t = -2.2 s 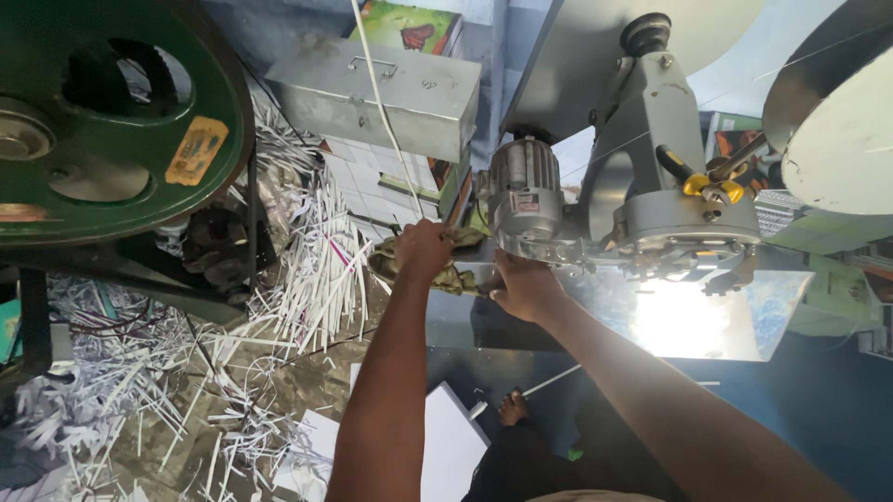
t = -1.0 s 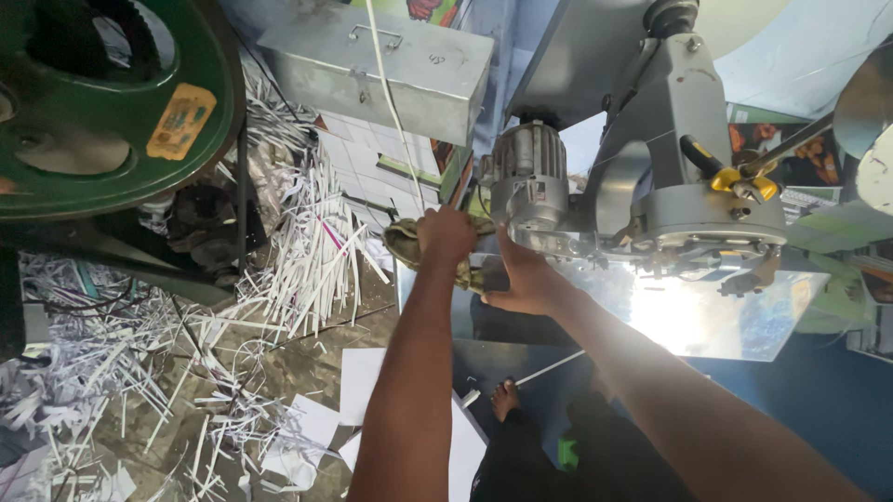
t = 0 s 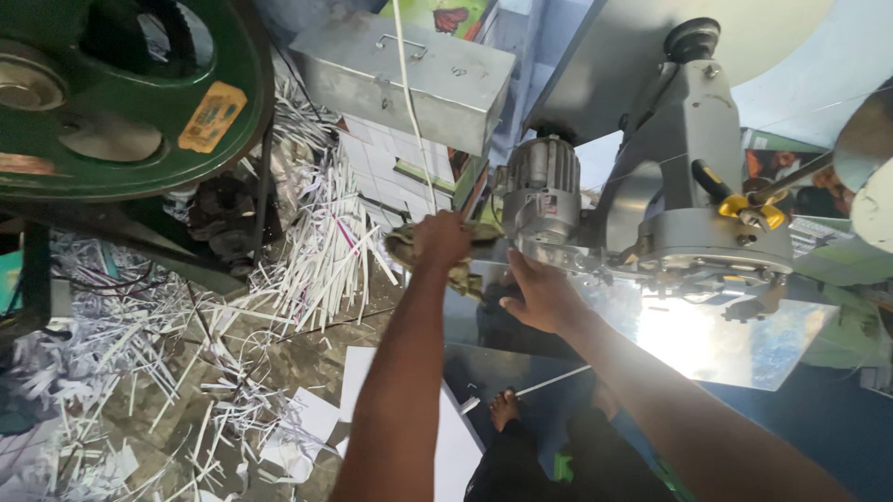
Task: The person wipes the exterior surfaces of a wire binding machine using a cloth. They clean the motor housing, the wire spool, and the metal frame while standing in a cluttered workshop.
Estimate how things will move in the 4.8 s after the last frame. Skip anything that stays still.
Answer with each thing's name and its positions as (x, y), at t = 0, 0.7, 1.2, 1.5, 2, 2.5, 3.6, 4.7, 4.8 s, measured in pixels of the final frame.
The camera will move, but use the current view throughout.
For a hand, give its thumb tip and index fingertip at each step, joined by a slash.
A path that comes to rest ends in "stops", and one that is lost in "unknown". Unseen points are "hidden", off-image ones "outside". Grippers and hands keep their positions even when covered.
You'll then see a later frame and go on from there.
olive green cloth: (435, 254) (456, 248) (467, 238) (467, 235) (475, 233) (527, 222) (517, 257) (504, 270) (496, 269)
left hand: (468, 232)/(466, 224) (494, 224)/(470, 214) (527, 225)/(513, 204) (530, 234)/(525, 204) (537, 235)/(523, 210) (545, 238)/(546, 220) (517, 249)/(519, 216) (523, 260)/(502, 237) (513, 258)/(498, 230)
right hand: (507, 303)/(512, 250) (508, 313)/(501, 267) (523, 312)/(506, 277) (523, 310)/(510, 269) (525, 314)/(518, 269) (527, 319)/(517, 271) (540, 321)/(530, 283) (527, 326)/(515, 292) (526, 326)/(512, 292)

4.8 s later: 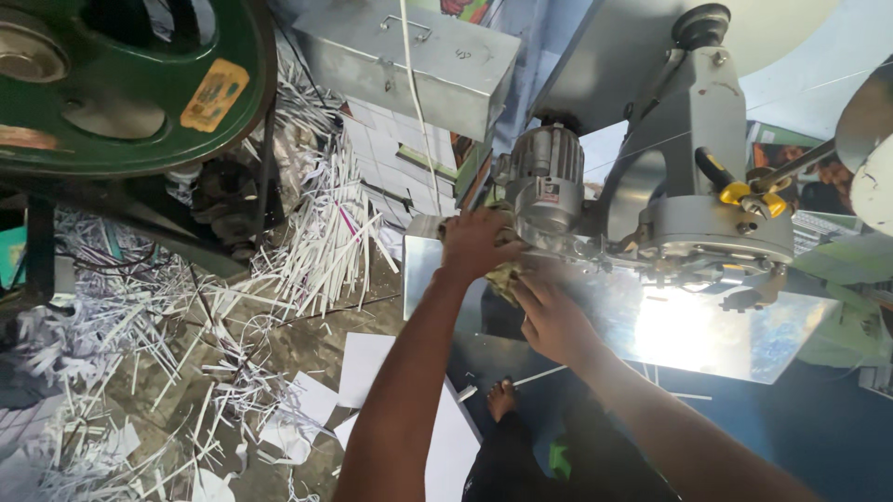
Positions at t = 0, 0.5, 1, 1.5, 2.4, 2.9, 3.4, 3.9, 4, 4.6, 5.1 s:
olive green cloth: (500, 262) (450, 248) (476, 211) (525, 161) (727, 88) (814, 32) outside outside outside outside outside
white wire spool with orange logo: (871, 151) (871, 151) (871, 151) (871, 151) (871, 151) (871, 151) (871, 151) (871, 151) (871, 151) outside outside
left hand: (517, 251)/(503, 223) (471, 222)/(457, 208) (463, 187)/(462, 189) (516, 144)/(504, 145) (783, 82)/(747, 39) (847, 86)/(863, 21) outside outside outside outside outside
right hand: (528, 319)/(516, 286) (520, 327)/(502, 297) (491, 345)/(463, 318) (506, 353)/(482, 332) outside (812, 201)/outside (888, 211)/outside outside outside outside outside

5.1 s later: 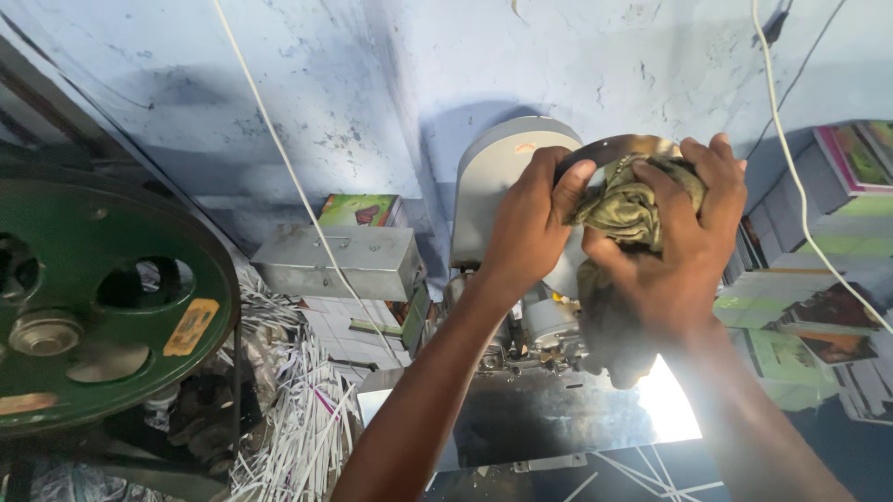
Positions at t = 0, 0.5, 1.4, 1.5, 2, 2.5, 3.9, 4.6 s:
olive green cloth: (631, 216) (676, 208) (659, 168) (637, 177) (591, 236) (622, 190) (702, 205) (597, 275)
white wire spool with orange logo: (635, 220) (635, 200) (644, 193) (652, 196) stops
left hand: (584, 164)/(568, 162) (591, 151)/(573, 147) (570, 166)/(566, 168) (567, 166)/(563, 172) stops
right hand: (596, 225)/(643, 171) (661, 203)/(705, 166) (633, 181)/(688, 125) (603, 187)/(655, 136) (548, 261)/(558, 207) (613, 211)/(623, 153) (727, 183)/(768, 127) (580, 249)/(604, 207)

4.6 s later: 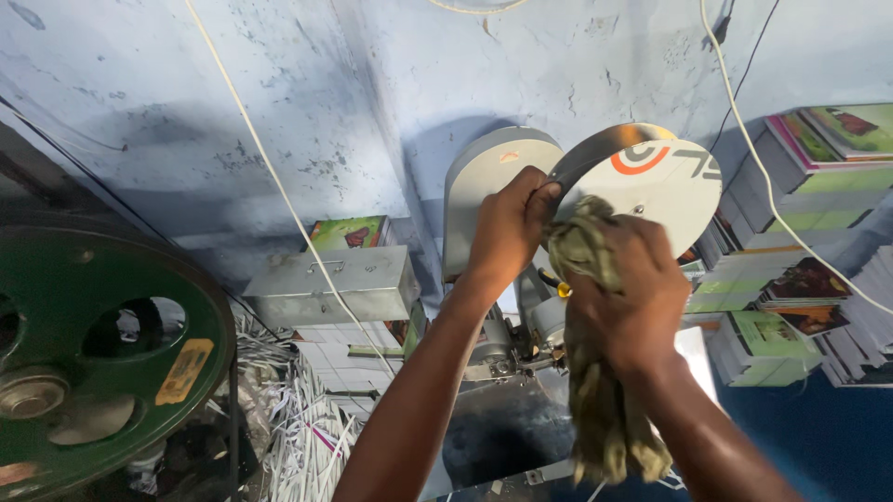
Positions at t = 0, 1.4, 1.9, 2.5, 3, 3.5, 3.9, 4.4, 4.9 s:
olive green cloth: (593, 286) (667, 267) (705, 208) (690, 232) (650, 282) (611, 297) (553, 321) (571, 257) (573, 192)
left hand: (555, 185)/(546, 194) (549, 185)/(544, 190) (554, 188)/(545, 193) (552, 185)/(546, 193) (549, 186)/(542, 193) (547, 188)/(540, 195) (539, 190)/(539, 194) (525, 196)/(540, 173) (598, 263)/(568, 175)
right hand: (574, 262)/(594, 222) (674, 266)/(685, 218) (712, 187)/(724, 153) (698, 219)/(714, 189) (637, 285)/(659, 245) (605, 302)/(610, 263) (557, 342)/(548, 293) (564, 237)/(583, 186) (598, 142)/(581, 124)

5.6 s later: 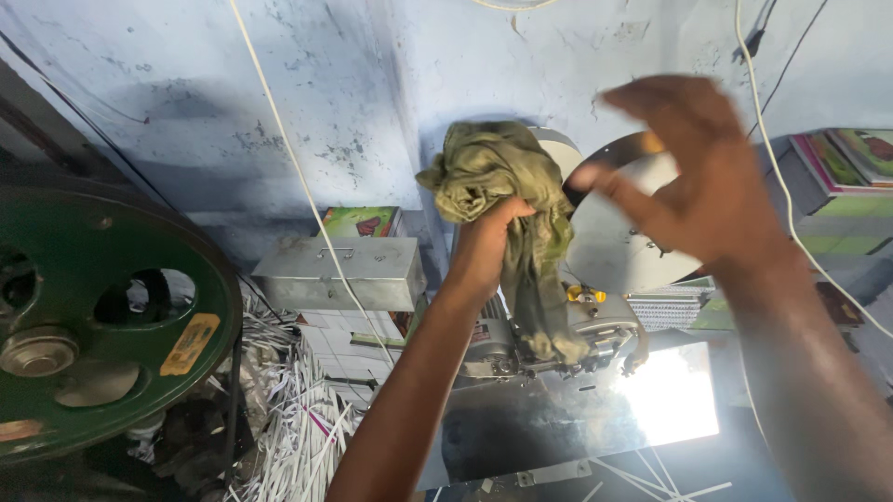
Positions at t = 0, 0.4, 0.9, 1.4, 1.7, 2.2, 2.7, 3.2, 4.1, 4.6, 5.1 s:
olive green cloth: (509, 188) (453, 138) (608, 126) (650, 88) (526, 284) (525, 276) (565, 189) (537, 219) (561, 131) (665, 145) (673, 148)
white wire spool with orange logo: (645, 220) (644, 219) (650, 216) (651, 214) (654, 212) (651, 215) (653, 218) (648, 219) (651, 218) (674, 216) (683, 215)
left hand: (525, 203)/(537, 186) (476, 137)/(478, 126) (596, 137)/(609, 132) (633, 129)/(654, 116) (650, 118)/(678, 118) (636, 133)/(661, 130) (589, 179)/(609, 154) (557, 200)/(577, 179) (544, 110)/(573, 89) (642, 124)/(645, 107) (650, 126)/(653, 104)
right hand: (592, 185)/(619, 111) (664, 113)/(676, 146) (672, 114)/(678, 138) (656, 119)/(678, 84) (655, 123)/(662, 85) (650, 131)/(653, 104) (651, 131)/(651, 104) (649, 131)/(646, 108) (651, 126)/(665, 102) (661, 131)/(665, 115) (702, 125)/(690, 122)

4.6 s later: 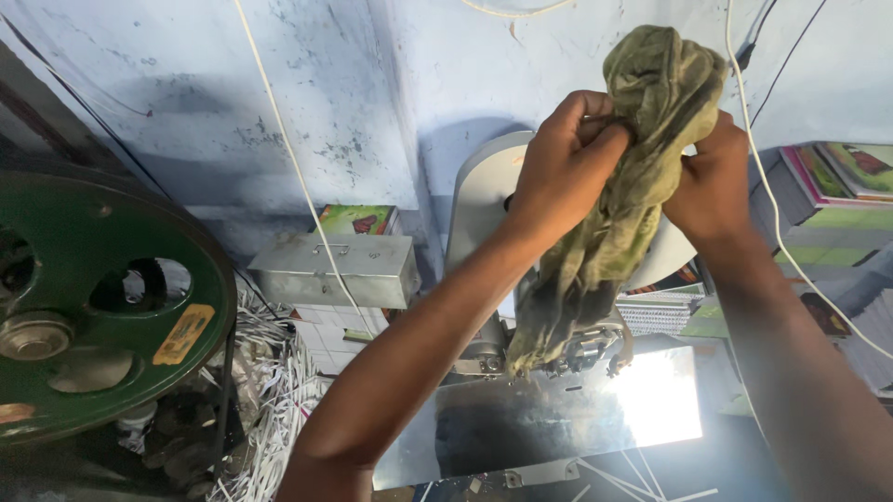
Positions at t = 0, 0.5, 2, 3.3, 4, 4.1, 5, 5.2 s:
olive green cloth: (642, 153) (649, 156) (742, 158) (634, 161) (641, 154) (645, 153) (679, 170) hidden
white wire spool with orange logo: (649, 223) (659, 222) (631, 224) (631, 239) (629, 234) stops
left hand: (619, 132)/(623, 115) (625, 135)/(629, 112) (629, 194)/(634, 152) (633, 211)/(636, 166) (629, 209)/(632, 164) (630, 207)/(631, 164) (621, 200)/(617, 164) (620, 201)/(614, 166)
right hand: (637, 139)/(641, 124) (677, 134)/(667, 131) (737, 80)/(717, 68) (614, 145)/(608, 175) (643, 143)/(625, 158) (654, 148)/(632, 164) (663, 211)/(668, 189) (680, 188)/(660, 189)

